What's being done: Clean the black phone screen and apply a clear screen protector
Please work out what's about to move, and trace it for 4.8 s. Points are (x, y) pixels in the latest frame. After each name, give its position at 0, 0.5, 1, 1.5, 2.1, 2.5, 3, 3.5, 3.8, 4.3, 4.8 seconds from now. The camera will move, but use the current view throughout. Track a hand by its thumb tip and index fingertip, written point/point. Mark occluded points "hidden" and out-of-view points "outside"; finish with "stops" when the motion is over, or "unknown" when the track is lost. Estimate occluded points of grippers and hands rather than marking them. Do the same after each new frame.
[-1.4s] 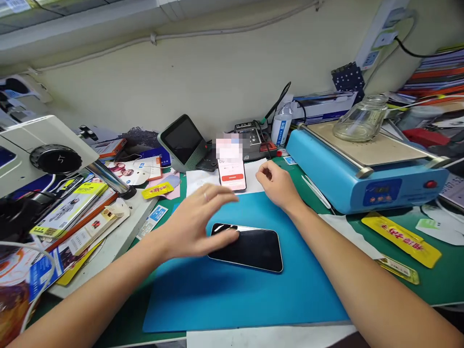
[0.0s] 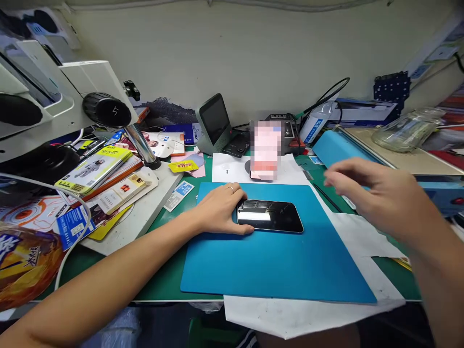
black smartphone: (269, 216) (268, 217) (262, 217) (267, 216) (267, 215) (258, 214) (259, 215) (259, 215) (266, 216) stops
white cleaning cloth: hidden (353, 227) (269, 211) (283, 213) (269, 223) (259, 201) (261, 202) (261, 205) (262, 212) (250, 215) (250, 209)
right hand: (328, 176)/(325, 184) (353, 231)/(350, 228) (274, 226)/(266, 216) (280, 236)/(279, 217) (266, 251)/(267, 227) (251, 225)/(254, 204) (251, 221)/(254, 209) (253, 223)/(258, 214) (251, 230)/(257, 216) (242, 239)/(246, 221) (242, 228)/(248, 214)

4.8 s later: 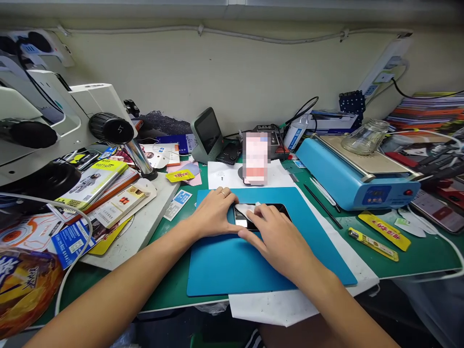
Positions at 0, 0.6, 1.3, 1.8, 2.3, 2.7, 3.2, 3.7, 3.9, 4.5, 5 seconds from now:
white cleaning cloth: (246, 211) (244, 222) (245, 220) (239, 213) (269, 216) (266, 200) (258, 203) (283, 221) (304, 213) (318, 216) (318, 216)
left hand: (249, 231)/(237, 207) (250, 236)/(238, 207) (235, 195)/(238, 205) (233, 195)/(238, 206) (241, 204)/(240, 207) (235, 199)/(240, 205) (237, 200)/(240, 205) (251, 234)/(241, 207) (250, 235)/(240, 206) (249, 233)/(242, 201) (250, 235)/(248, 199)
right hand: (240, 229)/(244, 215) (239, 242)/(241, 231) (238, 252)/(242, 224) (221, 252)/(229, 220) (259, 247)/(262, 221) (252, 225)/(258, 203) (248, 231)/(252, 210) (294, 230)/(281, 226) (311, 211)/(302, 207) (230, 211)/(235, 206) (228, 216)/(234, 208)

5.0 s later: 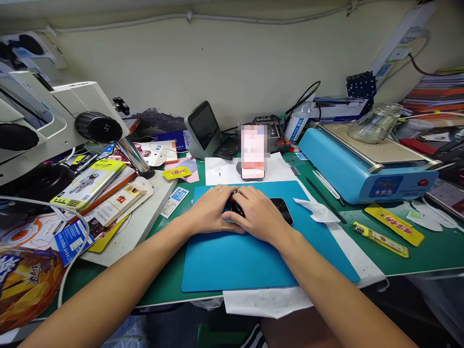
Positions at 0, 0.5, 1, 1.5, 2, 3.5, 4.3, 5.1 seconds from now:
left hand: (247, 231)/(244, 195) (246, 229)/(245, 187) (246, 229)/(246, 185) (245, 231)/(248, 181) (244, 229)/(245, 181) (246, 226)/(245, 200) (233, 190)/(239, 187) (231, 193)/(234, 183)
right hand: (223, 213)/(231, 204) (221, 214)/(227, 197) (221, 214)/(227, 194) (223, 212)/(227, 195) (261, 194)/(250, 185) (298, 187)/(286, 187) (292, 189)/(286, 195) (315, 204)/(313, 208)

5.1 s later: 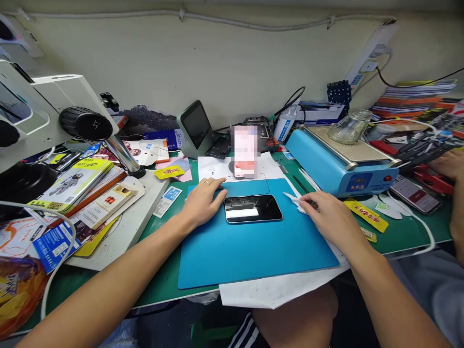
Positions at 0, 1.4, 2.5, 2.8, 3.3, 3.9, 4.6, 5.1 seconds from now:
white cleaning cloth: (297, 202) (269, 216) (275, 212) (279, 211) (269, 203) (235, 205) (262, 202) (249, 206)
left hand: (225, 191)/(227, 180) (227, 192)/(230, 191) (227, 191)/(231, 192) (227, 191)/(230, 191) (226, 191)/(230, 191) (220, 186)/(228, 181) stops
right hand: (301, 199)/(299, 203) (260, 241)/(262, 214) (290, 213)/(282, 213) (284, 194)/(280, 194) (257, 227)/(264, 197) (208, 241)/(223, 201) (235, 227)/(253, 197) (230, 236)/(240, 201)

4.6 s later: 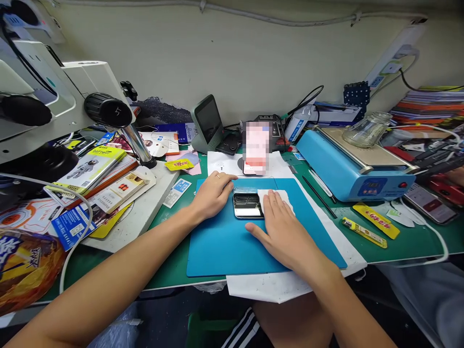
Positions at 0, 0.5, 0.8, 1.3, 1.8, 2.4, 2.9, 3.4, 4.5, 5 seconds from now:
white cleaning cloth: (275, 200) (261, 203) (275, 202) (255, 201) (286, 212) (308, 223) (301, 197) (276, 205) (266, 198) (261, 205)
right hand: (244, 223)/(262, 195) (240, 231)/(249, 198) (245, 224)/(263, 195) (236, 226)/(243, 195) (274, 228)/(275, 207) (307, 207)/(301, 204) (308, 199)/(301, 190) (276, 217)/(272, 207) (253, 221)/(259, 195) (245, 221)/(255, 200)

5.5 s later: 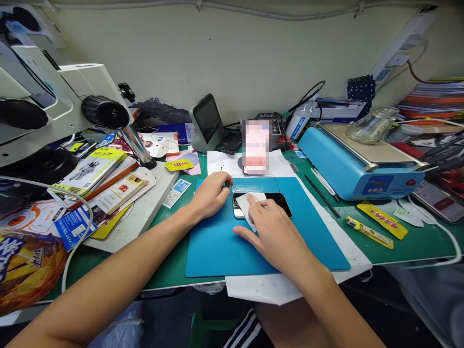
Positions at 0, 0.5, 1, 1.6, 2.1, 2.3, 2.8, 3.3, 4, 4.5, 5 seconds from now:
black smartphone: (262, 205) (262, 205) (262, 205) (262, 205) (262, 205) (262, 205) (262, 205) (262, 205) (262, 205) (262, 205) (253, 202)
white cleaning cloth: (250, 205) (241, 208) (240, 218) (238, 216) (253, 225) (273, 224) (277, 211) (244, 201) (268, 198) (277, 207) (254, 203)
left hand: (223, 189)/(231, 188) (224, 189)/(232, 189) (224, 188)/(232, 190) (225, 189)/(232, 192) (225, 189)/(232, 192) (226, 190)/(232, 193) (226, 189)/(232, 192) (226, 190)/(232, 192) (225, 190)/(232, 193) (224, 190)/(232, 192) (247, 210)/(242, 195)
right hand: (234, 228)/(243, 208) (227, 229)/(236, 202) (225, 250)/(235, 219) (222, 251)/(233, 222) (249, 247)/(251, 218) (271, 244)/(271, 213) (271, 226)/(281, 200) (230, 224)/(240, 193) (264, 219)/(263, 193) (269, 236)/(271, 207) (245, 229)/(247, 198)

